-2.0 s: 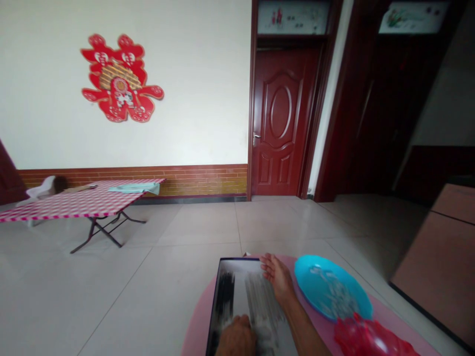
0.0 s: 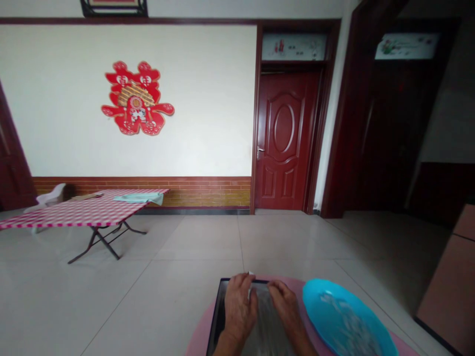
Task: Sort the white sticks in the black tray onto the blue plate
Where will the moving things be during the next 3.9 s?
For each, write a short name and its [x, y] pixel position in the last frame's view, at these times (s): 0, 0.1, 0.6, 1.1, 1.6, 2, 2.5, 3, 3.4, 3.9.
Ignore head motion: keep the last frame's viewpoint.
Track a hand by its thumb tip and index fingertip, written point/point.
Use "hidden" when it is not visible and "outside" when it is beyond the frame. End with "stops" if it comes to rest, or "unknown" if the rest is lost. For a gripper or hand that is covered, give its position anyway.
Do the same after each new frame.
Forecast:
clear pen barrel: [250, 294] [258, 291] [227, 274] [229, 277] [237, 275] [256, 290] [262, 292] [261, 295] [258, 292] [254, 291]
thin black pen refill: hidden hidden hidden [240, 318] [248, 296] [283, 277] [276, 274] [270, 281] [264, 288] hidden
left hand: [254, 290]/[256, 281] [255, 295]/[261, 282] [229, 277]/[228, 267] [229, 280]/[234, 274] [237, 277]/[236, 263] [257, 292]/[261, 282] [260, 295]/[267, 286] [257, 296]/[265, 299] [258, 296]/[261, 285] [256, 293]/[261, 281]
right hand: [269, 285]/[265, 287] [265, 285]/[262, 285] [236, 333]/[226, 338] [246, 323]/[243, 324] [251, 304]/[248, 310] [277, 278]/[274, 281] [267, 282]/[264, 282] unknown

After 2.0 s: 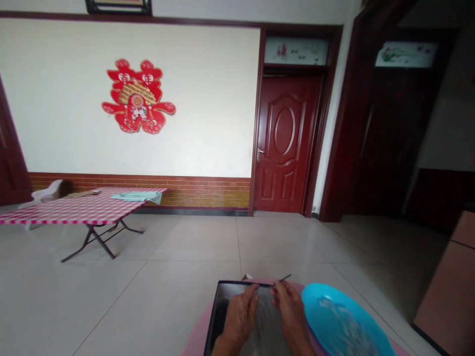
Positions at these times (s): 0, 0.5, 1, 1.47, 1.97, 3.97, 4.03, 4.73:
clear pen barrel: [255, 294] [260, 295] [259, 299] [256, 295] [252, 295] [265, 300] stops
thin black pen refill: [281, 281] [275, 278] [269, 285] [263, 292] hidden hidden hidden hidden
left hand: [255, 296]/[259, 286] [259, 299]/[265, 290] [255, 299]/[263, 303] [256, 300]/[260, 288] [254, 297]/[259, 284] [264, 303]/[270, 296] [262, 302]/[269, 295] [261, 301]/[269, 293]
right hand: [276, 281]/[273, 285] [266, 286]/[263, 285] unknown

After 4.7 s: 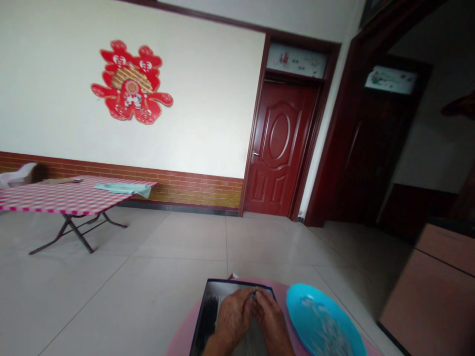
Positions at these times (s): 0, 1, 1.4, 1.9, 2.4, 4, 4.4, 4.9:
clear pen barrel: [251, 298] [250, 301] [250, 302] [253, 303] [252, 303] [225, 310] hidden hidden
left hand: [250, 300]/[257, 292] [248, 301]/[253, 303] [246, 302]/[252, 303] [247, 304]/[253, 305] [248, 306]/[252, 308] [224, 272]/[228, 274] [248, 293]/[246, 280] [248, 303]/[256, 293]
right hand: [257, 295]/[254, 290] [256, 295]/[253, 304] [259, 297]/[254, 304] [260, 298]/[255, 305] [259, 299]/[254, 309] [247, 296]/[244, 307] [320, 303]/[311, 302] [321, 308]/[314, 306]

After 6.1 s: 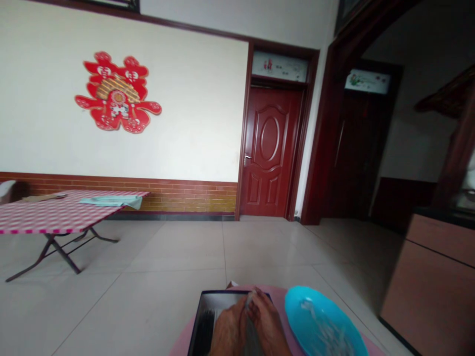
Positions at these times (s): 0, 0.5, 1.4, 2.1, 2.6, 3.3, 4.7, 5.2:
clear pen barrel: [246, 308] [246, 308] [244, 317] [245, 315] [243, 310] [234, 343] hidden hidden
translucent white pen cap: [250, 297] [251, 299] [250, 301] [249, 302] [247, 301] [246, 335] hidden hidden
left hand: [247, 309]/[253, 295] [247, 310]/[254, 296] [247, 314]/[254, 323] [248, 305]/[250, 323] unknown
right hand: [253, 295]/[253, 290] [254, 294]/[254, 292] [253, 290]/[246, 294] [251, 294]/[245, 295] [249, 297]/[243, 295] [266, 286]/[258, 286] [256, 305]/[248, 298] [253, 327]/[244, 319]

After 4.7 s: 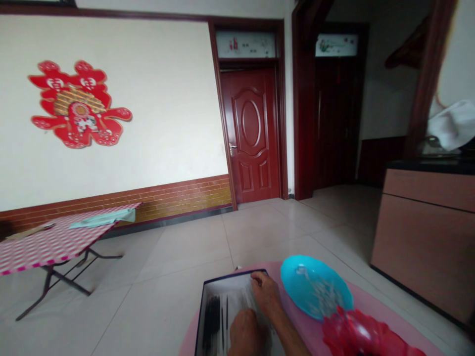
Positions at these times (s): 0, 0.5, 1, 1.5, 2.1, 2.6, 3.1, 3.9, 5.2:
clear pen barrel: hidden hidden [244, 285] [248, 285] [210, 281] [212, 281] [213, 280] [239, 286] [236, 284]
right hand: [256, 281]/[248, 277] [256, 300]/[248, 295] [251, 276]/[244, 277] [253, 273]/[255, 265] [234, 310]/[227, 311] [235, 334]/[230, 320] [234, 313]/[231, 316] unknown

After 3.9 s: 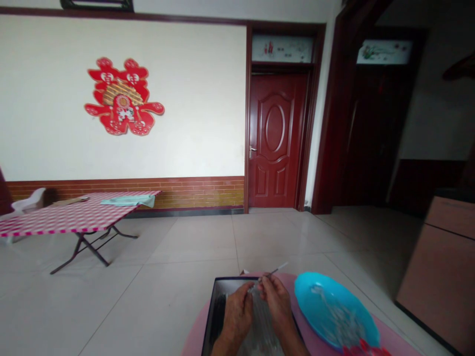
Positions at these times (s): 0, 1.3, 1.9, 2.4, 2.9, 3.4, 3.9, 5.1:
clear pen barrel: [251, 291] [248, 288] [249, 295] [253, 296] [252, 295] [257, 293] [256, 296] [261, 299]
left hand: [250, 293]/[256, 284] [247, 292]/[253, 278] [250, 295]/[255, 286] [252, 297]/[258, 289] [253, 296]/[257, 290] [256, 297]/[261, 288] [254, 298]/[260, 290] [257, 301]/[262, 305]

